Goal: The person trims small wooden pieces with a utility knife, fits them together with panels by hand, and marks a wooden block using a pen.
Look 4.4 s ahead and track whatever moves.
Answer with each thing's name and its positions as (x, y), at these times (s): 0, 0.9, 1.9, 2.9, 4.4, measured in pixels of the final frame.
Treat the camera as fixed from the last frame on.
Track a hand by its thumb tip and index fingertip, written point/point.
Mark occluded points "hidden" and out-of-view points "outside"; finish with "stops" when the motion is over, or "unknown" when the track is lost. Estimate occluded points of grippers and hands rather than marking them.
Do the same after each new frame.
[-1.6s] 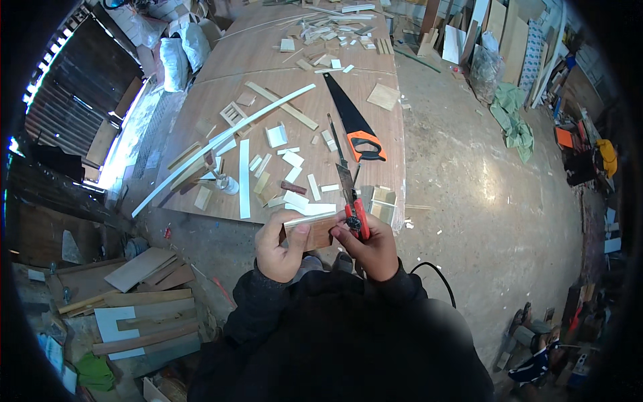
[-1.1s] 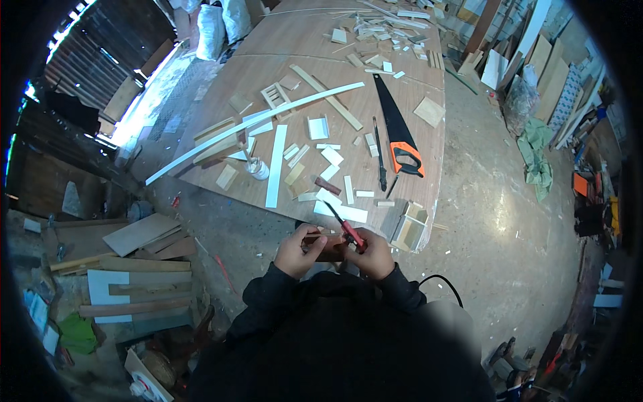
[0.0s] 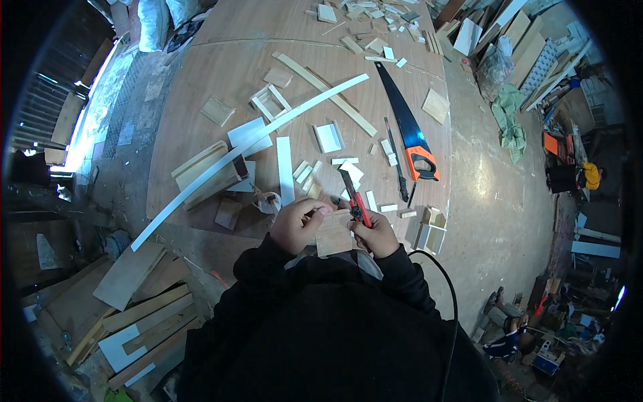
red utility knife: (357, 203) (384, 171) (365, 136) (372, 141) (372, 141)
thin short wooden strip: (328, 212) hidden hidden (349, 163) (346, 200)
left hand: (323, 211)/(325, 211) (326, 235)/(320, 216) (307, 244)/(301, 231) (277, 254)/(281, 254) (246, 221)/(221, 199)
right hand: (348, 225)/(344, 215) (372, 179)/(374, 184) (360, 144)/(366, 143) (360, 173)/(356, 167) (351, 198)/(347, 193)

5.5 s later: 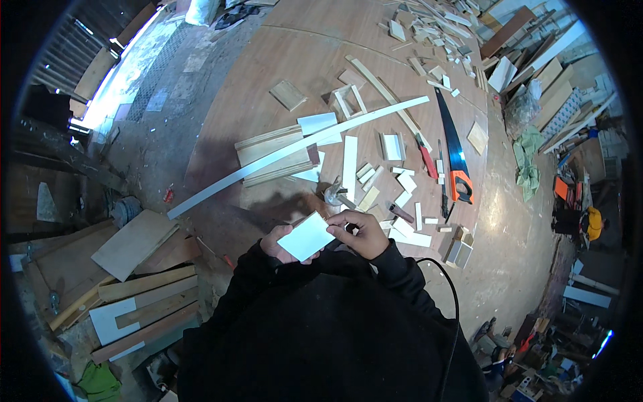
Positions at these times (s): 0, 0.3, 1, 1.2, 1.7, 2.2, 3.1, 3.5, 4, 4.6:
small wooden panel with a white face: (306, 237) (326, 235) (424, 240) (447, 229) (473, 230) (466, 235) stops
thin short wooden strip: (323, 217) (340, 215) hidden hidden hidden hidden hidden hidden hidden hidden
left hand: (286, 225)/(320, 226) (308, 226)/(335, 219) (402, 240)/(394, 216) (423, 210)/(424, 220) (456, 226)/(452, 226) (448, 233)/(444, 229) stops
right hand: (331, 232)/(329, 225) (348, 227)/(346, 220) (421, 235)/(420, 214) (444, 226)/(441, 220) (472, 235)/(472, 234) (464, 241)/(466, 237) (465, 245)/(465, 239) stops

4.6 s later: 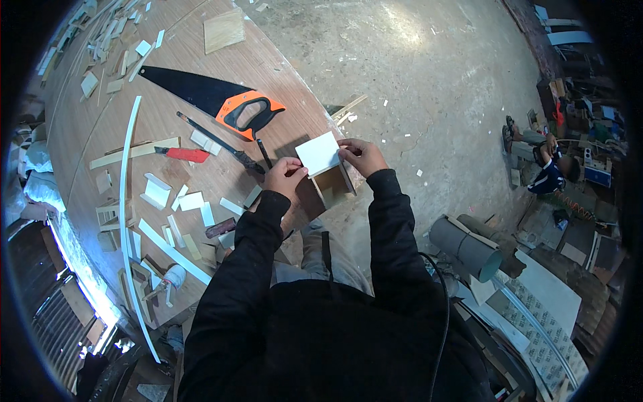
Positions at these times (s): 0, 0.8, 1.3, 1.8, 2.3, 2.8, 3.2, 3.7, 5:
red utility knife: (184, 154) (184, 154) (184, 154) (184, 154) (179, 152) (181, 140) (158, 148) (184, 309) (180, 296)
small wooden panel with a white face: (318, 154) (250, 253) (186, 294) (215, 310) (204, 328) (211, 338) (203, 313) (190, 293) (190, 290)
left hand: (305, 170)/(299, 164) (226, 252)/(231, 222) (185, 303)/(172, 287) (232, 309)/(196, 307) (217, 325)/(191, 329) (221, 334)/(202, 342) (213, 310)/(195, 317) (200, 287)/(180, 291) (196, 286)/(181, 285)
right hand: (341, 152)/(339, 145) (280, 228)/(267, 233) (198, 279)/(188, 269) (211, 290)/(213, 284) (196, 160)/(192, 141) (192, 144)/(189, 128) (163, 155)/(156, 141) (196, 307)/(187, 299) (190, 291)/(179, 285)

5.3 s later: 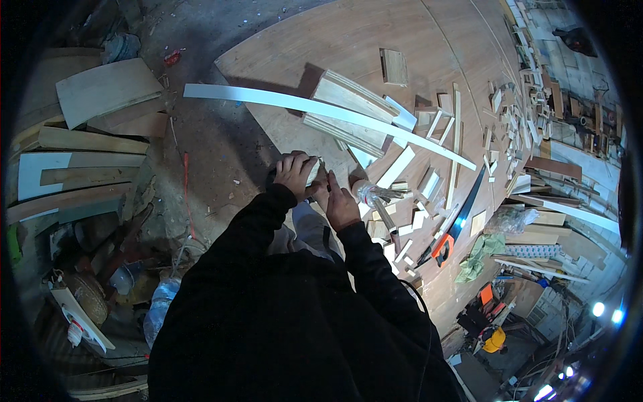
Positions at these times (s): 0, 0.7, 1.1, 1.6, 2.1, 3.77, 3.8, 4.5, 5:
red utility knife: (328, 178) (326, 173) (328, 179) (332, 186) (332, 191) (329, 179) (328, 179) hidden hidden
right hand: (329, 194)/(332, 171) (321, 190)/(330, 165) (321, 192)/(330, 170) (330, 207)/(333, 179) (334, 219)/(335, 184) (324, 192)/(331, 171) (323, 192)/(331, 171) (316, 183)/(326, 159) (314, 186)/(324, 164)

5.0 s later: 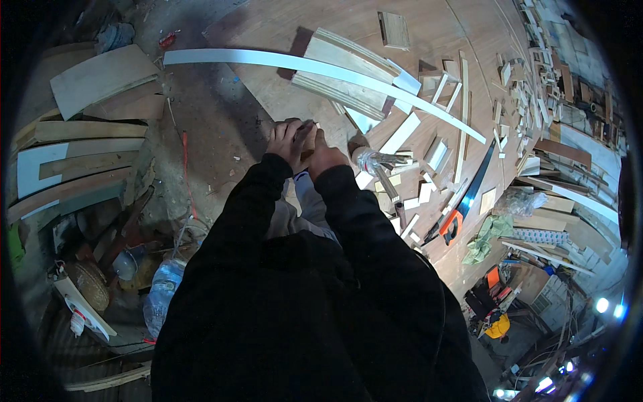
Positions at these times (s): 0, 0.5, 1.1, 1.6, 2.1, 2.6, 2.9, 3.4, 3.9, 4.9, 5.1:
red utility knife: hidden (325, 149) (327, 158) (330, 160) (325, 143) (323, 141) (321, 136) (322, 139) (326, 159) (327, 166) (328, 178)
small wooden panel with a white face: (303, 139) (306, 137) (308, 140) (310, 140) (305, 140) (304, 139) (304, 138) (305, 140) (309, 140) (304, 138) (304, 156)
left hand: (311, 153)/(312, 125) (317, 155)/(310, 124) (314, 153)/(311, 124) (314, 154)/(312, 123) (315, 154)/(311, 123) (314, 154)/(311, 122) (316, 155)/(310, 121) (316, 155)/(310, 124) (315, 153)/(309, 123) (310, 147)/(297, 128) (295, 161)/(290, 155)
right hand: (309, 154)/(321, 131) (326, 174)/(330, 141) (330, 191)/(336, 154) (331, 194)/(336, 156) (327, 164)/(333, 135) (321, 158)/(327, 133) (316, 152)/(325, 126) (320, 163)/(326, 134) (330, 187)/(334, 154) (333, 189)/(341, 164) (328, 197)/(338, 175)

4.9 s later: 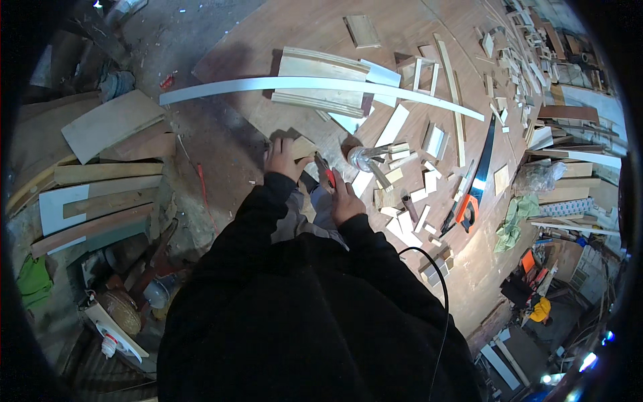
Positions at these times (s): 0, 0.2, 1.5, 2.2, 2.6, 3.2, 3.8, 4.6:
red utility knife: (327, 172) (326, 182) (331, 179) (315, 146) (315, 145) (314, 141) (312, 138) hidden
small wooden panel with a white face: (300, 150) (298, 165) (292, 156) (297, 142) (298, 142) (296, 142) (301, 147) (304, 146)
left hand: (308, 158)/(293, 142) (290, 170)/(285, 165) (296, 161)/(285, 149) (303, 158)/(299, 127) (302, 160)/(299, 128) (308, 156)/(298, 128) stops
right hand: (336, 193)/(339, 168) (329, 200)/(335, 178) (336, 193)/(334, 170) (316, 161)/(319, 137) (313, 163)/(319, 136) (305, 151)/(307, 122) (311, 162)/(316, 132) (313, 152)/(310, 129)

